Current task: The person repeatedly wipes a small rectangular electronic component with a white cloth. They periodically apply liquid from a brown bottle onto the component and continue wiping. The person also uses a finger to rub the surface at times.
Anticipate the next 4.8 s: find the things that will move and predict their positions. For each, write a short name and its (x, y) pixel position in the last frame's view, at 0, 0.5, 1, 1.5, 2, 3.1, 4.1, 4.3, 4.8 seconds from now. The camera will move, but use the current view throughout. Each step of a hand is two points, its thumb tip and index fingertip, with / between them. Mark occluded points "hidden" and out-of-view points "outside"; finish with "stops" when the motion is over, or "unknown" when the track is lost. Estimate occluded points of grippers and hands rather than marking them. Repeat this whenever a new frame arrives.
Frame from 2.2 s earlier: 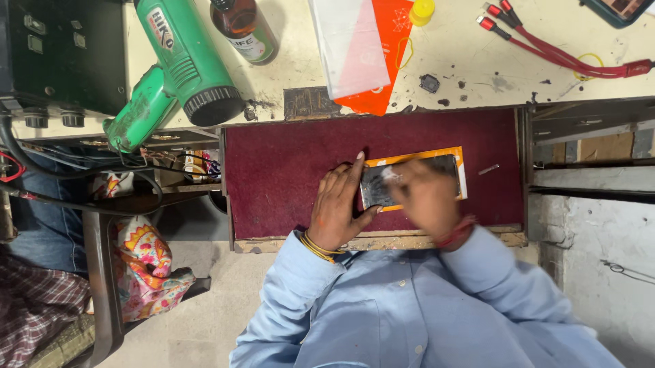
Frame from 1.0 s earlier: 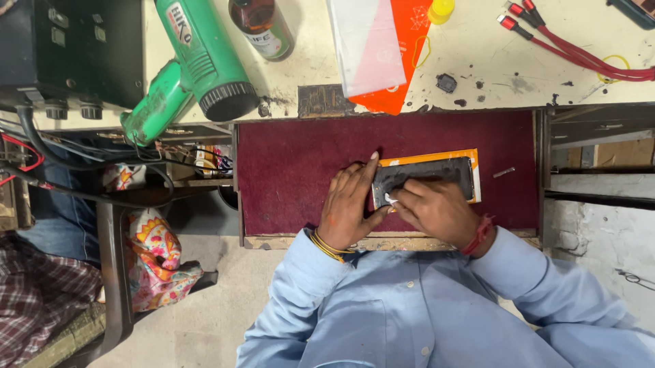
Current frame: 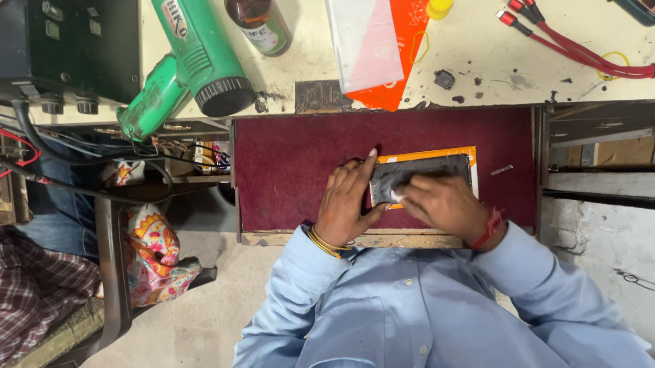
small white cloth: (397, 195) (414, 182) (434, 191) (406, 195) (465, 176) (458, 171) (433, 161) (403, 168) (478, 154)
right hand: (411, 203)/(410, 190) (418, 192)/(419, 183) (428, 196)/(427, 187) (415, 203)/(418, 190) (446, 182)/(452, 181) (446, 180)/(451, 174) (416, 165)/(423, 161) (408, 177)/(413, 167) (472, 162)/(477, 157)

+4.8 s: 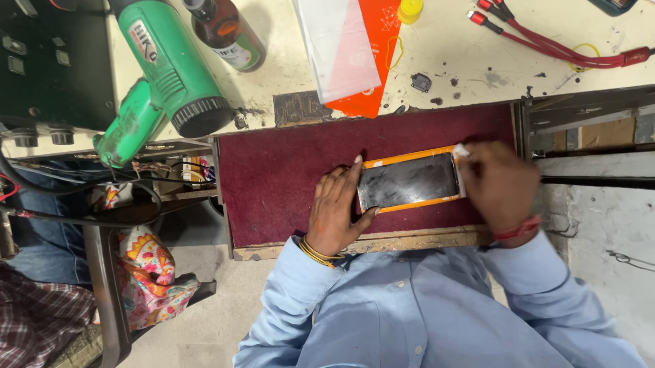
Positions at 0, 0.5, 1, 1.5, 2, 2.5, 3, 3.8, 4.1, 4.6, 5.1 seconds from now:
small white cloth: (461, 152) (475, 153) stops
right hand: (458, 158)/(461, 153) (440, 198)/(418, 169) (443, 199)/(424, 167) (442, 197)/(426, 165) (426, 202)/(417, 167) (422, 203)/(413, 168) (413, 204)/(405, 170) (407, 206)/(397, 172) (404, 208)/(393, 172) (405, 204)/(397, 170) (397, 209)/(389, 172)

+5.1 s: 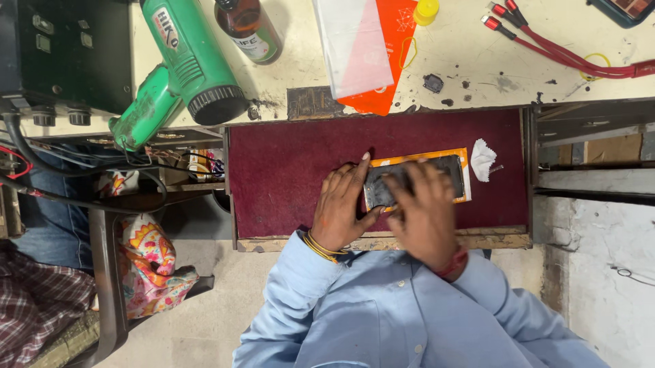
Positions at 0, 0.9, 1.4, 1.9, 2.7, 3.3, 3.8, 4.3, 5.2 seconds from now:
small white cloth: (482, 160) (482, 160) (482, 160) (482, 160) (488, 170) (486, 174) (488, 175) (508, 179) (587, 171)
brown glass bottle: (248, 29) (248, 29) (248, 29) (248, 29) (336, 170) (371, 182) (364, 171) (371, 169) (382, 179)
left hand: (381, 211)/(365, 155) (385, 213)/(364, 154) (386, 217)/(362, 156) (292, 37)/(193, 17) (347, 189)/(332, 139) (367, 184)/(382, 159) (378, 184)/(399, 158) (383, 181)/(407, 158) (371, 182)/(397, 152)
right hand: (401, 210)/(395, 173) (393, 210)/(387, 176) (435, 196)/(443, 180) (444, 185)/(455, 175) (470, 174)/(483, 177) (466, 173)/(480, 176) (468, 174)/(480, 179) (483, 167)/(489, 163) (567, 162)/(559, 157)

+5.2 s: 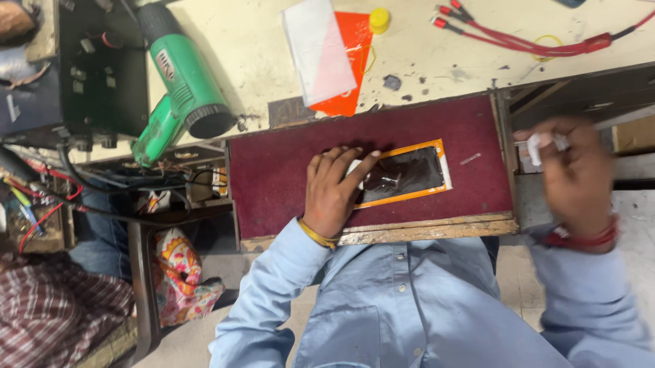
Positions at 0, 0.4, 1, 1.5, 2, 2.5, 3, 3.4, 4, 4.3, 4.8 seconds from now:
small white cloth: (542, 146) (534, 148) (522, 152) (512, 154) (432, 192) (388, 172) (408, 167) (414, 172) (380, 174) stops
brown glass bottle: (362, 176) (357, 175) (306, 133) (223, 54) (233, 59) stops
left hand: (357, 181)/(375, 150) (361, 192)/(357, 150) (332, 148)/(293, 110) (252, 41)/(192, 30) (377, 215)/(353, 166) (379, 207)/(355, 155) stops
right hand: (548, 145)/(540, 140) (621, 36)/outside (582, 41)/(567, 13) (514, 149)/(515, 126) (436, 196)/(433, 185) (393, 215)/(396, 178) (389, 211)/(393, 169) (389, 221)/(399, 166) (400, 220)/(404, 170) (518, 8)/outside (485, 9)/outside

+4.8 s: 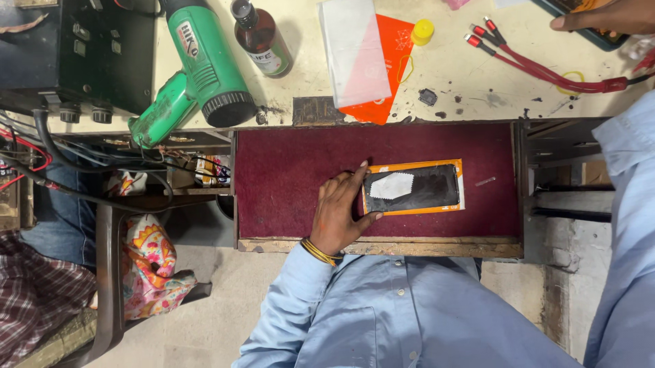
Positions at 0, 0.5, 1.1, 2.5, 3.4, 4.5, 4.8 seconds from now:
small white cloth: (392, 185) (392, 185) (409, 180) (409, 191) (393, 190) (391, 196) (387, 193)

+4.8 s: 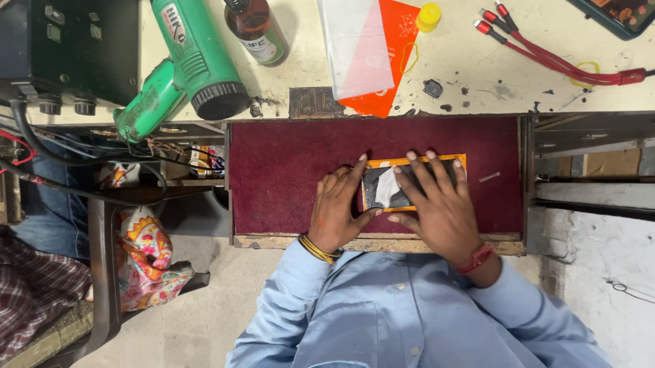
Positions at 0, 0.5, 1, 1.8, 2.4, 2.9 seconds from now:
small white cloth: (387, 187) (415, 193) (402, 194) (438, 190) (417, 190) (417, 177)
right hand: (395, 214)/(403, 169) (415, 196)/(409, 187) (421, 199)/(421, 192) (438, 196)/(438, 192) (426, 192)/(427, 187) (420, 184)/(418, 178)

